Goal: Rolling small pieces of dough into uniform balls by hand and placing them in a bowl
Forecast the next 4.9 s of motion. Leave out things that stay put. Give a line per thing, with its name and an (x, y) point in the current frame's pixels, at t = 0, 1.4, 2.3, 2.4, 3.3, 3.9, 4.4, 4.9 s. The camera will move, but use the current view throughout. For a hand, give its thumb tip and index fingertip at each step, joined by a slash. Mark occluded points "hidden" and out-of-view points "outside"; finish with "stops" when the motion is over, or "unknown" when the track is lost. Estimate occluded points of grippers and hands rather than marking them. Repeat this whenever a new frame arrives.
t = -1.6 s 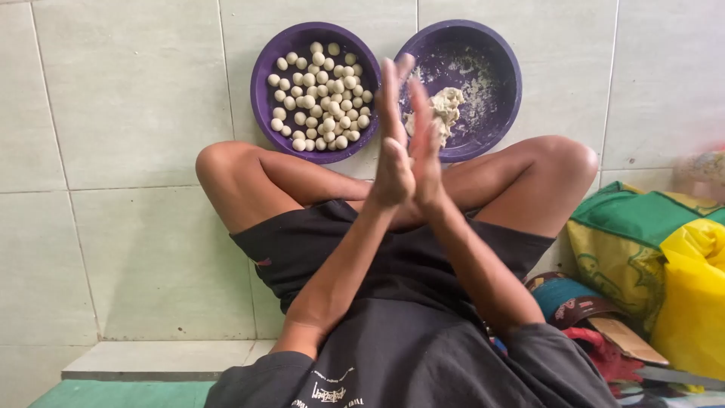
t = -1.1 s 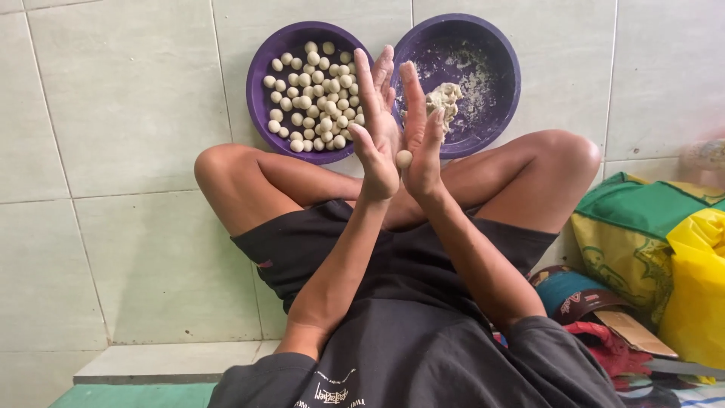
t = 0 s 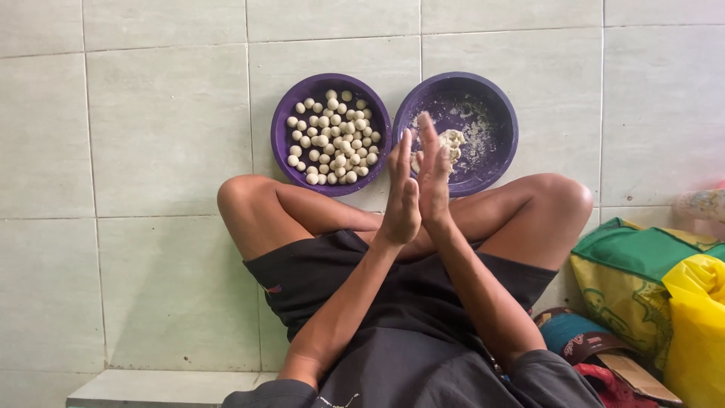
small dough ball: hidden hidden (411, 194) (406, 188) (375, 149) hidden hidden hidden
left hand: (412, 180)/(410, 132) (407, 178)/(404, 132) (397, 169)/(394, 118) (391, 167)/(386, 113) (318, 155)/(327, 136) (276, 155)/(278, 145) (352, 156)/(357, 141) (434, 163)/(443, 135)
right hand: (441, 145)/(417, 111) (440, 157)/(410, 129) (428, 160)/(391, 149) (424, 158)/(391, 149) (384, 129)/(358, 146) (325, 170)/(320, 157) (435, 149)/(426, 137) (454, 160)/(454, 147)

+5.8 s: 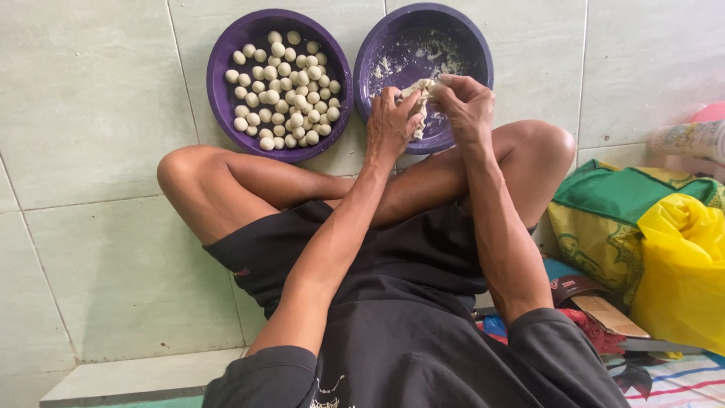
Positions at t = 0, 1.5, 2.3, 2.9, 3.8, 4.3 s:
left hand: (418, 116)/(418, 90) (386, 114)/(385, 106) (360, 110)/(369, 96) (349, 104)/(357, 81) (358, 97)/(357, 66) (366, 94)/(354, 46)
right hand: (436, 87)/(439, 78) (388, 106)/(380, 106) (388, 103)/(391, 108) (405, 90)/(399, 107) (407, 90)/(404, 75) (393, 110)/(370, 83)

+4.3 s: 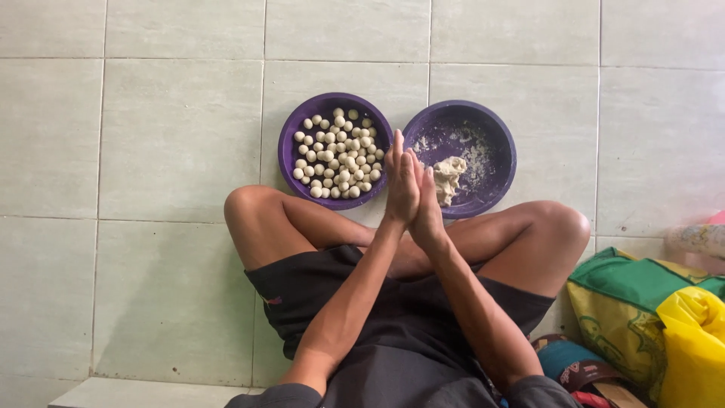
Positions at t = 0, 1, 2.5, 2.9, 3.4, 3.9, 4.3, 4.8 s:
left hand: (410, 156)/(407, 120) (414, 165)/(410, 125) (404, 148)/(396, 97) (402, 143)/(397, 92) (398, 172)/(397, 117) (399, 164)/(401, 112) (384, 152)/(386, 106) (376, 169)/(378, 122)
right hand: (431, 171)/(413, 150) (466, 163)/(431, 137) (449, 153)/(428, 128) (430, 163)/(413, 139) (451, 148)/(422, 117) (433, 158)/(408, 126) (442, 151)/(410, 118) (407, 168)/(398, 137)

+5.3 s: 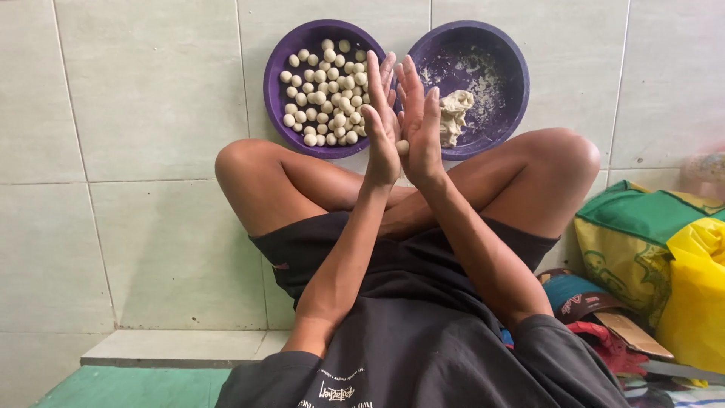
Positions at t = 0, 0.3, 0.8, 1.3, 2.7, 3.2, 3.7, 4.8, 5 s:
small dough ball: (402, 147) (402, 145) (369, 132) (342, 142) hidden hidden hidden hidden hidden
small dough ball: hidden hidden hidden hidden hidden hidden hidden (433, 93) (424, 107)
left hand: (368, 108)/(369, 49) (356, 107)/(360, 47) (307, 93)/(299, 70) (365, 128)/(366, 121) (370, 109)/(376, 93) (453, 127)/(460, 107) (443, 130)/(448, 107) (397, 139)/(385, 132) (393, 128)/(389, 118)
right hand: (433, 94)/(404, 60) (438, 95)/(399, 70) (377, 128)/(358, 107) (369, 126)/(356, 96) (421, 103)/(415, 94) (468, 107)/(470, 122) (457, 105)/(462, 92) (433, 94)/(427, 95) (434, 104)/(424, 80)

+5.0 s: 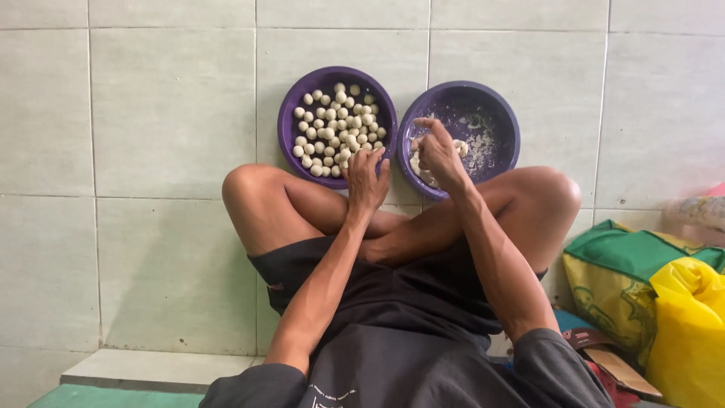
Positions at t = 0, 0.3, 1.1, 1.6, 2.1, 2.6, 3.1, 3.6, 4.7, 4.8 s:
left hand: (387, 161)/(384, 151) (389, 138)/(392, 116) (401, 158)/(406, 131) (386, 143)/(391, 115) (401, 146)/(407, 116) (417, 176)/(423, 146) (408, 163)/(415, 131) (404, 167)/(410, 134) (400, 149)/(403, 109) (405, 165)/(408, 126)
right hand: (425, 140)/(416, 119) (405, 153)/(406, 105) (427, 131)/(400, 105) (392, 145)/(375, 123) (422, 136)/(390, 105) (437, 133)/(416, 101) (422, 155)/(403, 127) (438, 143)/(415, 114) (420, 147)/(400, 122) (436, 136)/(409, 104)

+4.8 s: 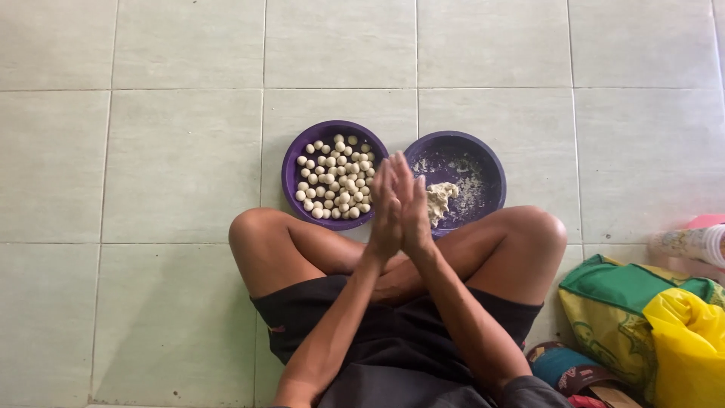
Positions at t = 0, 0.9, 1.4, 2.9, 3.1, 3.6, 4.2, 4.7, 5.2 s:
small dough ball: hidden hidden (391, 221) (389, 224) (374, 219) hidden hidden hidden hidden
left hand: (392, 202)/(394, 167) (389, 201)/(389, 164) (385, 191)/(383, 157) (363, 188)/(371, 150) (342, 192)/(350, 145) (296, 176)/(308, 166) (366, 188)/(369, 177) (444, 217)/(443, 185) (445, 208)/(448, 192)
right hand: (419, 175)/(395, 148) (402, 200)/(390, 181) (418, 180)/(389, 151) (410, 186)/(375, 172) (409, 185)/(373, 178) (340, 199)/(336, 205) (418, 186)/(415, 181) (455, 197)/(461, 197) (455, 199)/(447, 198)

